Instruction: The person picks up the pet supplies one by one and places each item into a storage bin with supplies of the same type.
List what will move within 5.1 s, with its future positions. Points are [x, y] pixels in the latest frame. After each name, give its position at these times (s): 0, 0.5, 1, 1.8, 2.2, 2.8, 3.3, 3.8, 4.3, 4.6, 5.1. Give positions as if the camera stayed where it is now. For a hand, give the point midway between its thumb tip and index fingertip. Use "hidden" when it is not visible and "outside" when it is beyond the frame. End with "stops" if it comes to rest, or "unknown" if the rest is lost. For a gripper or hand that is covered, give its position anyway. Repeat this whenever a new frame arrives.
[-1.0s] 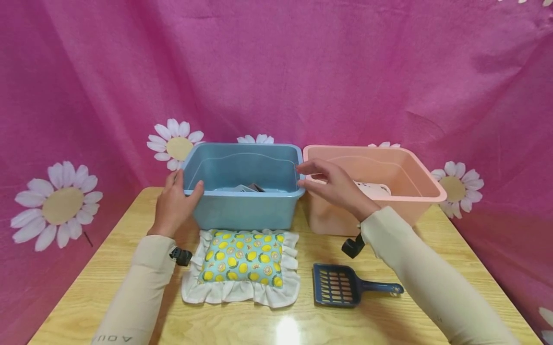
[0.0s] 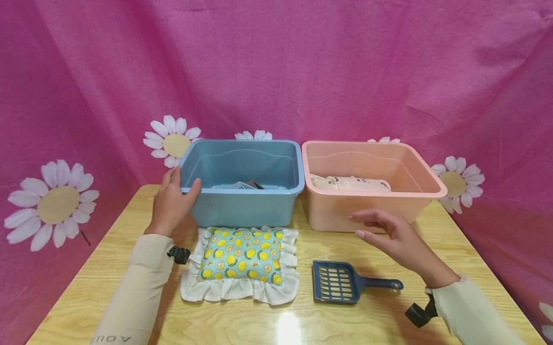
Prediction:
dark blue litter scoop: [343, 283] [343, 283] [343, 283] [343, 283] [343, 283] [343, 283] [343, 281] [343, 277] [344, 263] [343, 255] [342, 245]
right hand: [355, 223] [368, 238] [372, 248] [373, 262] [372, 268] [370, 275] [370, 278] [370, 274] [372, 264] [371, 257] [371, 248]

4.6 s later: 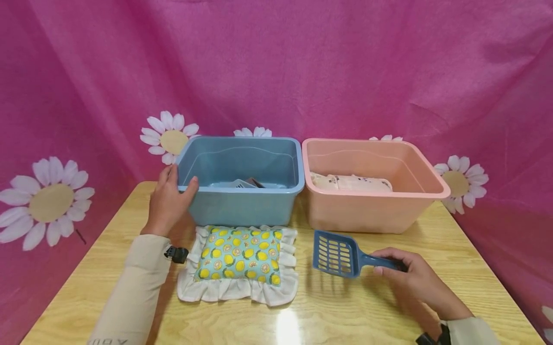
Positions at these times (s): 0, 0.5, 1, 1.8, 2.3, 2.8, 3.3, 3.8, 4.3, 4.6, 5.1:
dark blue litter scoop: [343, 256] [342, 246] [343, 235] [339, 224] [336, 203] [327, 184] [316, 171] [306, 165] [295, 161] [291, 159] [283, 155]
right hand: [372, 258] [372, 249] [375, 241] [373, 229] [371, 210] [361, 191] [349, 179] [339, 174] [328, 169] [325, 166] [318, 163]

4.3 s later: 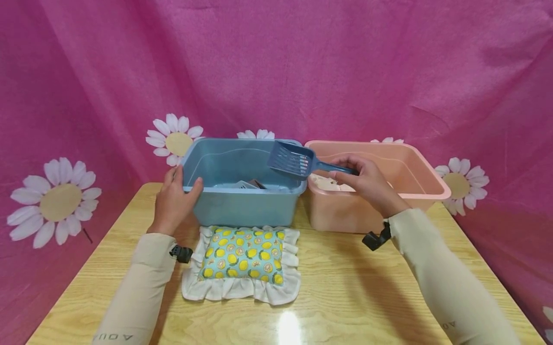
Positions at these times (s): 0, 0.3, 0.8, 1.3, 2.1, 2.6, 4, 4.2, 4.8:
dark blue litter scoop: [298, 162] [294, 160] [286, 157] [279, 157] [265, 156] [257, 156] [246, 155] [247, 158] [246, 167]
right hand: [330, 170] [327, 167] [320, 165] [309, 163] [296, 160] [287, 159] [274, 157] [274, 158] [272, 162]

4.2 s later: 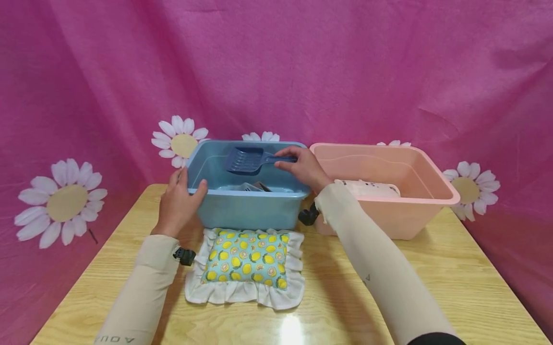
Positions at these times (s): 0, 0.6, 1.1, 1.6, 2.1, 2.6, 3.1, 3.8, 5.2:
dark blue litter scoop: [251, 160] [251, 169] [252, 171] [258, 180] stops
right hand: [279, 161] [277, 165] [277, 165] [275, 163] [274, 164] [275, 161] [278, 162] [277, 184] [259, 229]

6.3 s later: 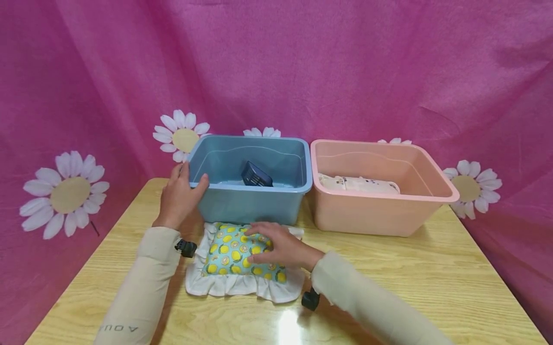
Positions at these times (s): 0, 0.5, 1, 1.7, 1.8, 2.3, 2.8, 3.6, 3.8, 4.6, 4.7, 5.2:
lemon-print ruffled pillow: [247, 254] [247, 254] [246, 253] [247, 254] [247, 254] [247, 255] [250, 256] [260, 256] [263, 256] [269, 251] [273, 247] [285, 243]
right hand: [252, 243] [250, 248] [250, 249] [250, 253] [250, 253] [252, 254] [255, 256] [267, 251] [269, 249] [278, 245] [282, 242] [295, 240]

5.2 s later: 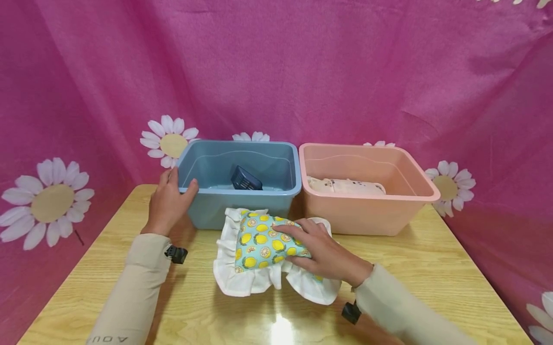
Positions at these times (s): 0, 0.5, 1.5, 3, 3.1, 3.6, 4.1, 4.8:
lemon-print ruffled pillow: [274, 245] [288, 245] [326, 224] [359, 178] [360, 176] [363, 163] [361, 154] [354, 160]
right hand: [284, 241] [298, 242] [337, 224] [365, 182] [367, 178] [369, 165] [364, 157] [353, 163]

